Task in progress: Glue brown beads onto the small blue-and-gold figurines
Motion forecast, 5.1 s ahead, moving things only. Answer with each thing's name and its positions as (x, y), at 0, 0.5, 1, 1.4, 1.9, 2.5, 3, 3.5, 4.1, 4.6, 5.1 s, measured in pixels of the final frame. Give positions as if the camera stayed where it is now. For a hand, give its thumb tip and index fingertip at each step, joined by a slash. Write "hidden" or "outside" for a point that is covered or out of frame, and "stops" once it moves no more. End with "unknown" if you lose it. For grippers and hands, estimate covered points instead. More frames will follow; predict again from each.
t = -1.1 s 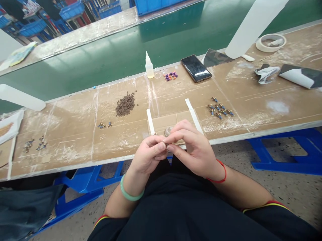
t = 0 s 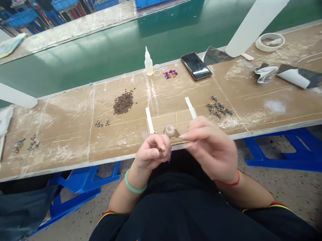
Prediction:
wooden toothpick: (177, 120) (177, 120) (179, 118) (180, 117) (182, 115) (176, 124) (176, 126) (174, 127) (157, 138) (156, 138) (156, 145)
small brown bead: (160, 150) (142, 145) (140, 142) (138, 143) (140, 143) (143, 142) (143, 141) (144, 142) (148, 146) (149, 144) (148, 143)
left hand: (159, 152)/(159, 154) (143, 145)/(145, 147) (139, 143)/(143, 145) (137, 144)/(140, 147) (139, 144)/(142, 148) (141, 143)/(145, 146) (143, 142)/(145, 146) (144, 143)/(146, 146) (145, 146)/(149, 148) (146, 146)/(150, 143) (147, 144)/(149, 145)
right hand: (185, 140)/(182, 140) (179, 117)/(181, 120) (177, 119)/(179, 122) (180, 118)/(181, 121) (178, 123)/(177, 115) (173, 125)/(170, 127) (173, 126)/(172, 127) (172, 127)/(170, 129) (150, 138)/(149, 142) (150, 139)/(148, 142) (154, 140)/(150, 142)

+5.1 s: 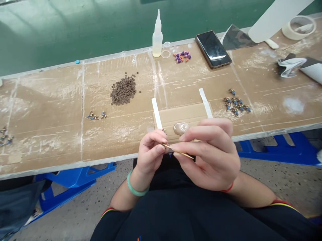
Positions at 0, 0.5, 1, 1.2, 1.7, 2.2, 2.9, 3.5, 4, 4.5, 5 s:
wooden toothpick: (179, 151) (201, 131) (193, 125) (196, 125) (196, 135) (184, 140) (202, 116) (196, 117) (192, 118) stops
small brown bead: (164, 145) (164, 142) (168, 140) (168, 140) (169, 140) (170, 141) (164, 141) (133, 145) (128, 154) (119, 156) (119, 156)
blue-and-gold figurine: (164, 130) (164, 130) (164, 130) (164, 130) (164, 130) (164, 130) (164, 130) (164, 130) (164, 130) (157, 135) (152, 137)
left hand: (164, 147)/(163, 147) (165, 145)/(167, 147) (169, 142)/(171, 144) (169, 142)/(171, 143) (171, 143)/(171, 144) (170, 143)/(171, 145) (166, 143)/(166, 147) (132, 148)/(137, 146) (128, 158)/(133, 159) (119, 159)/(125, 159) (118, 160)/(124, 158)
right hand: (177, 145)/(174, 149) (199, 130)/(196, 132) (193, 123)/(191, 128) (195, 123)/(193, 127) (194, 131)/(187, 133) (182, 138)/(176, 139) (203, 121)/(198, 121) (171, 129)/(177, 134) (163, 132)/(163, 136) (160, 133)/(157, 137) (153, 137)/(153, 142)

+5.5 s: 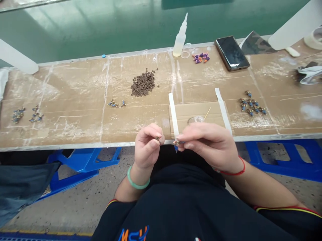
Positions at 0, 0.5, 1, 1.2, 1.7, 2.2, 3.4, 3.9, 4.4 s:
small brown bead: (158, 139) (195, 164) (200, 164) (199, 162) (197, 160) (195, 153) hidden hidden hidden
blue-and-gold figurine: (177, 142) (192, 162) (190, 160) (190, 160) (189, 157) (185, 150) (182, 133) (183, 135) (182, 137)
left hand: (160, 142)/(160, 143) (203, 174)/(198, 166) (210, 173)/(204, 165) (207, 170)/(203, 163) (204, 165)/(203, 160) (197, 155)/(200, 153) (191, 151)/(195, 130) unknown
right hand: (181, 144)/(176, 144) (219, 174)/(212, 179) unknown

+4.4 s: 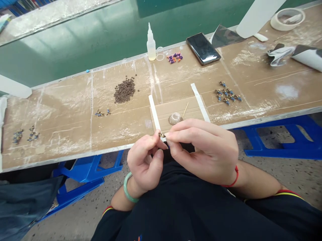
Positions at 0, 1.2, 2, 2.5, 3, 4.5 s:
blue-and-gold figurine: (163, 136) (166, 136) (230, 93) (201, 141) (205, 150) (191, 144)
small gold figurine piece: hidden hidden (182, 142) hidden hidden (176, 145)
left hand: (160, 151)/(158, 136) (164, 147)/(162, 129) (128, 120)/(125, 119) (170, 154)/(171, 151) (174, 148)/(172, 151) (180, 148)/(174, 145)
right hand: (172, 136)/(170, 146) (176, 144)/(171, 150) (226, 98)/(226, 92) (202, 143)/(202, 144) (207, 150)/(209, 154) (192, 143)/(189, 145)

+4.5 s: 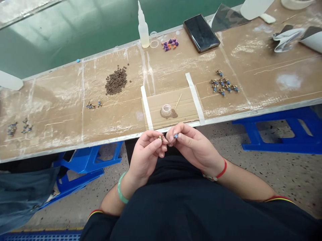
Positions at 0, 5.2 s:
blue-and-gold figurine: (176, 136) (6, 150)
left hand: (164, 141)/(161, 137) (4, 156)/(2, 152)

